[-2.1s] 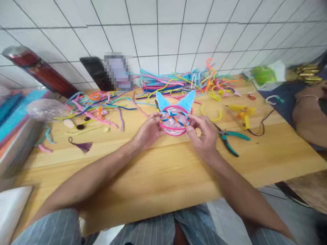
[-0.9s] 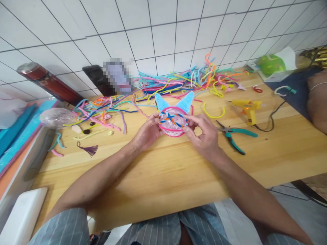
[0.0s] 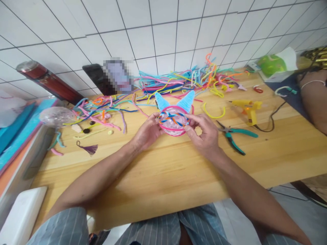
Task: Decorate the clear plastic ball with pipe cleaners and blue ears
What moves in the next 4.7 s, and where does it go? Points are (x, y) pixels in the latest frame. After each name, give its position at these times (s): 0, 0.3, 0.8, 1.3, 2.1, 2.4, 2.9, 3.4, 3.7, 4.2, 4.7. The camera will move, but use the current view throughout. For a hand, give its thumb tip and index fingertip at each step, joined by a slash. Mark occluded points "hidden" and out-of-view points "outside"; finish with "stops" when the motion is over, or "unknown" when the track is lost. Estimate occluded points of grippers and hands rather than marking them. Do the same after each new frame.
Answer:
clear plastic ball with pipe cleaners and blue ears: (174, 120) (174, 118) (175, 119) (176, 118) (171, 119) (170, 120) (169, 120) (167, 120) (167, 120) (167, 120) (167, 124)
left hand: (162, 120)/(160, 115) (163, 119)/(160, 113) (164, 123)/(158, 114) (162, 123)/(159, 114) (160, 119)/(159, 114) (160, 118)/(161, 114) (158, 117)/(162, 111) (156, 116)/(159, 112) (156, 117)/(158, 113) (157, 116)/(158, 111) (170, 131)/(166, 115)
right hand: (184, 125)/(182, 117) (187, 124)/(185, 115) (189, 125)/(192, 116) (191, 125)/(196, 118) (185, 125)/(184, 118) (183, 125)/(181, 118) (182, 128)/(179, 120) (180, 128)/(178, 119) (180, 127)/(178, 120) (181, 129)/(181, 117) (175, 133)/(169, 127)

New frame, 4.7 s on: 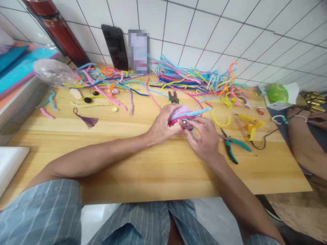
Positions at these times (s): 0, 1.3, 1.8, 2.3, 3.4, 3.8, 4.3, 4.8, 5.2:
clear plastic ball with pipe cleaners and blue ears: (182, 118) (184, 122) (186, 121) stops
yellow hot glue gun: (251, 123) (251, 123) (251, 123) (252, 123) (223, 128) stops
left hand: (185, 125)/(183, 109) (185, 129)/(187, 111) (185, 128)/(186, 111) (187, 131)/(186, 112) (188, 132)/(189, 112) stops
right hand: (186, 129)/(185, 121) (186, 130)/(185, 125) (207, 128)/(208, 124) (242, 127)/(248, 129) (214, 135)/(217, 138) (216, 135)/(219, 140) stops

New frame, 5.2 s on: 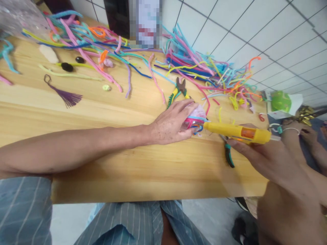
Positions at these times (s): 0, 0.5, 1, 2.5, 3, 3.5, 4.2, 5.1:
yellow hot glue gun: (241, 133) (241, 133) (241, 133) (269, 130) (260, 130) stops
left hand: (194, 130)/(200, 107) (193, 130)/(200, 107) (193, 130)/(199, 106) (191, 129)/(198, 105) (194, 129)/(198, 105) (196, 127)/(196, 104) (193, 120)/(196, 107) (191, 120)/(193, 106)
right hand: (229, 138)/(229, 143) (229, 137)/(230, 145) (230, 138)/(232, 146) (257, 126)/(258, 134) (220, 140)/(238, 132) (195, 131)/(198, 122) stops

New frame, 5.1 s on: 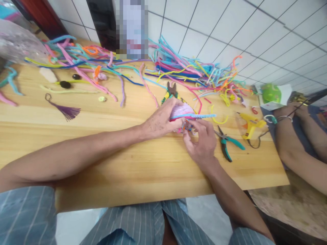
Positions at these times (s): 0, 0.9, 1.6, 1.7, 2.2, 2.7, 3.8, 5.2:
clear plastic ball with pipe cleaners and blue ears: (183, 117) (182, 116) (184, 110) (184, 106) (186, 106) (187, 107) (187, 110) (189, 112)
left hand: (182, 120)/(183, 107) (182, 120)/(180, 105) (179, 102)/(176, 95) (175, 95)/(176, 92) (177, 93)/(182, 98) (178, 94)/(176, 94) (175, 97)/(182, 101) (183, 99)/(180, 96)
right hand: (187, 130)/(187, 121) (184, 129)/(191, 119) (180, 125)/(202, 107) (188, 122)/(204, 105) (198, 119)/(203, 109) (196, 122)/(203, 112) (203, 118)/(202, 113) (202, 123)/(206, 119)

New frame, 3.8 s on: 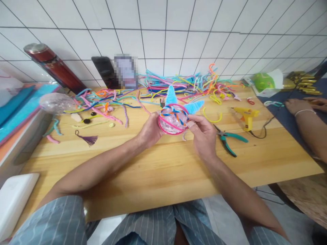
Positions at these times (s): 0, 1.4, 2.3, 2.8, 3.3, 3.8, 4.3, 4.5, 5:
clear plastic ball with pipe cleaners and blue ears: (174, 118) (175, 119) (174, 123) stops
left hand: (163, 111)/(169, 112) (165, 112)/(166, 109) (173, 124)/(170, 114) (174, 123)/(171, 115) (170, 121)/(172, 115) (173, 124)/(172, 116) (174, 123)/(171, 116) (174, 124)/(171, 115) (176, 126)/(172, 117)
right hand: (187, 122)/(186, 118) (187, 126)/(191, 122) (177, 132)/(179, 120) (178, 130)/(178, 120) (179, 130)/(180, 120) (179, 130)/(180, 120) (179, 130)/(179, 119) (178, 130)/(179, 118) (179, 131)/(177, 122)

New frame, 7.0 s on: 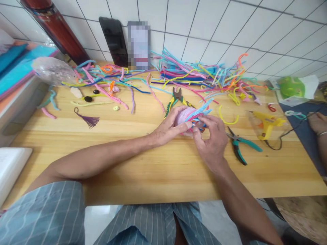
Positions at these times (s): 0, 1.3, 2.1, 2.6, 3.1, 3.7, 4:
left hand: (193, 125)/(189, 109) (187, 128)/(188, 107) (188, 130)/(190, 108) (190, 130)/(189, 107) (189, 128)/(188, 107) (190, 124)/(189, 104) (189, 125)/(191, 105)

